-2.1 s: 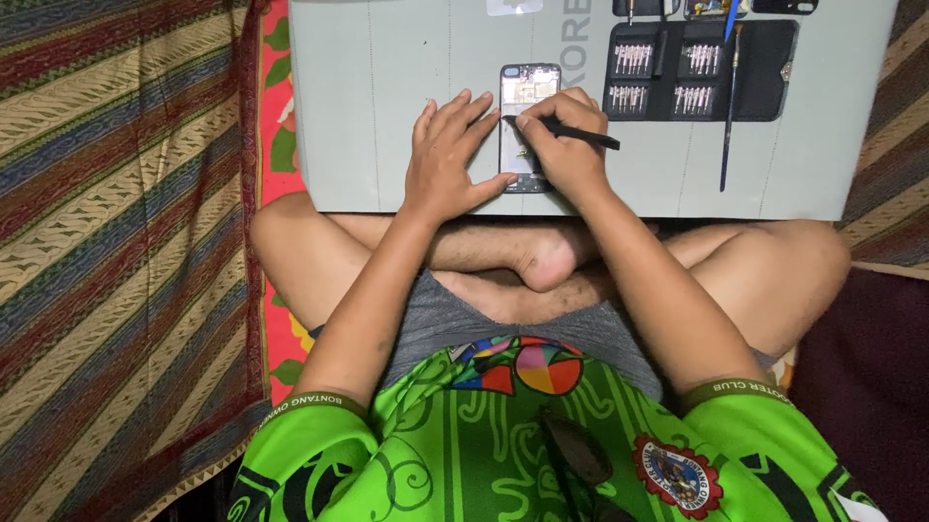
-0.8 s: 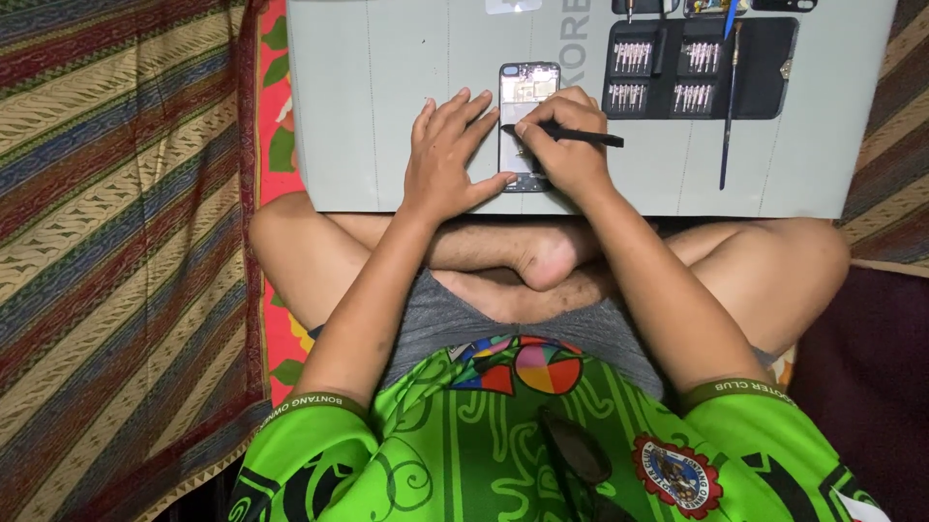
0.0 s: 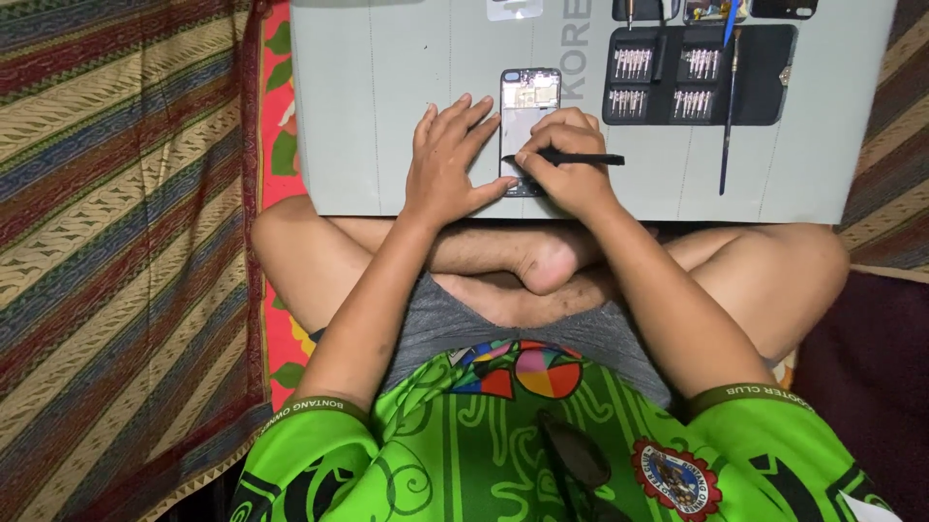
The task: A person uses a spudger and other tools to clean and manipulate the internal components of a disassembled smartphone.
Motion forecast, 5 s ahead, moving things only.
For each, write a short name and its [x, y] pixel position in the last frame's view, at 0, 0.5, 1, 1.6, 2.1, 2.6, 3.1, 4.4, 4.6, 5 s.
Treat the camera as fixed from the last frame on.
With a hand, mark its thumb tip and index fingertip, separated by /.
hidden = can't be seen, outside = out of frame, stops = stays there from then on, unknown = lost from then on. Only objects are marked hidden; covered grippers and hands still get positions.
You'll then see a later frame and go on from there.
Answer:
black tweezers with flat spudger end: [563, 158] [562, 159] [562, 165] [563, 168] [564, 151] [561, 150] [561, 150] [550, 193] stops
left hand: [516, 176]/[501, 118] [520, 201]/[501, 117] [521, 201]/[501, 117] [521, 200]/[500, 116] [523, 202]/[500, 115] [522, 202]/[501, 115] [522, 201]/[501, 116] [520, 185]/[512, 119] stops
right hand: [520, 153]/[525, 153] [520, 155]/[523, 157] [516, 165]/[522, 169] [517, 173]/[524, 173] [527, 135]/[530, 132] [524, 135]/[528, 129] [525, 135]/[526, 132] [551, 203]/[537, 163] stops

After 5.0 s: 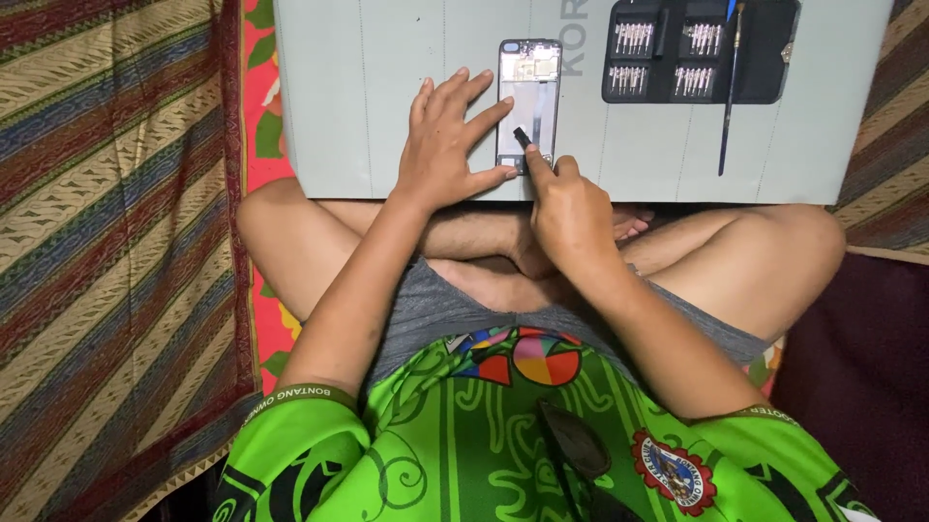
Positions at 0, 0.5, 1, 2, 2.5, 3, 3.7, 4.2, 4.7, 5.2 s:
black tweezers with flat spudger end: [544, 174] [545, 175] [539, 170] [539, 170] [541, 168] [540, 168] [536, 157] stops
left hand: [516, 168]/[513, 102] [517, 168]/[512, 101] [518, 168]/[512, 101] [515, 168]/[512, 101] [516, 169]/[511, 101] [516, 169]/[511, 101] [515, 168]/[511, 99] [516, 170]/[501, 82] stops
right hand: [547, 189]/[532, 144] [545, 191]/[532, 144] [539, 188]/[529, 142] [539, 184]/[529, 141] [542, 183]/[530, 138] [543, 183]/[531, 137] [535, 173]/[528, 129] stops

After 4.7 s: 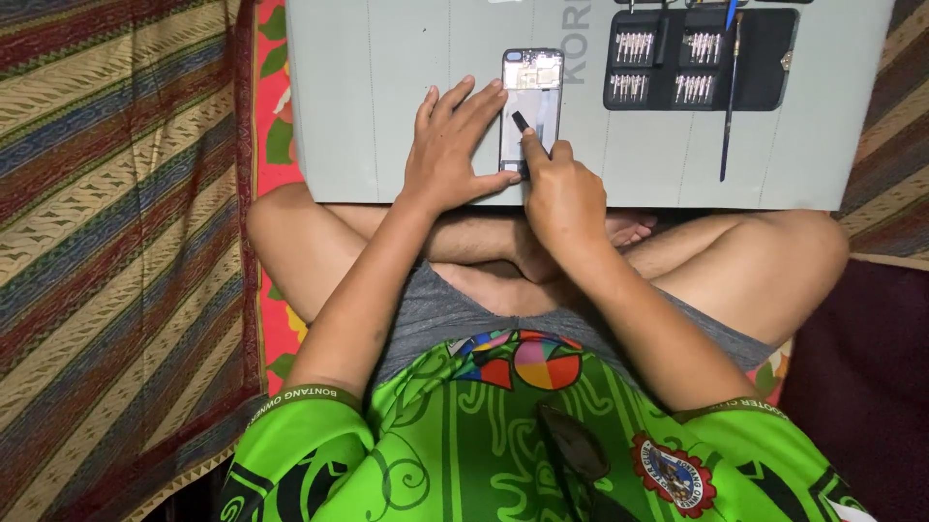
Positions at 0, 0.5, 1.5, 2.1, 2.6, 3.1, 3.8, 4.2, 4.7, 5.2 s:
black tweezers with flat spudger end: [541, 158] [540, 162] [539, 159] [538, 154] [537, 161] [542, 154] [549, 145] [552, 144] [551, 140] [588, 111]
left hand: [519, 174]/[506, 93] [519, 175]/[505, 93] [519, 174]/[506, 93] [518, 174]/[506, 93] [518, 174]/[506, 92] [522, 173]/[506, 93] [512, 101]/[514, 113] [489, 89]/[491, 85] [502, 103]/[509, 112] [502, 124]/[499, 120]
right hand: [536, 174]/[531, 130] [534, 176]/[530, 134] [534, 175]/[529, 131] [533, 174]/[527, 130] [531, 175]/[526, 133] [551, 156]/[534, 132] [557, 149]/[538, 124] [554, 150]/[541, 126] [553, 151]/[541, 128] [595, 138]/[585, 105]

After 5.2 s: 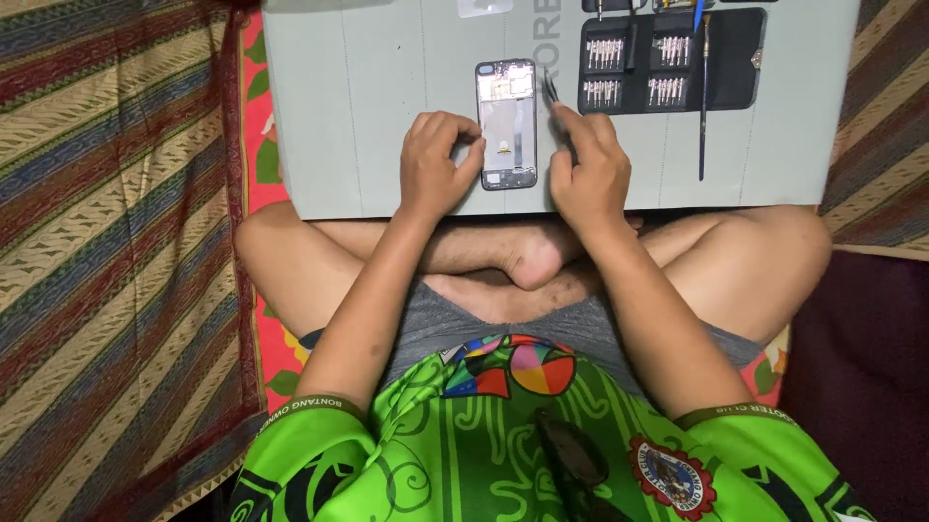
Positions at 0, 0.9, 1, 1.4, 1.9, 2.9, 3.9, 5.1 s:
black tweezers with flat spudger end: [562, 120] [542, 133] [545, 128] [576, 140] [564, 132] [543, 113] stops
left hand: [479, 136]/[476, 133] [482, 148]/[476, 124] [482, 150]/[475, 124] [482, 149]/[475, 124] [520, 189]/[478, 99] [518, 199]/[479, 91] stops
right hand: [570, 146]/[558, 115] [562, 161]/[542, 111] [551, 155]/[541, 113] [570, 131]/[554, 115] [538, 126]/[539, 119] [518, 113]/[526, 116] stops

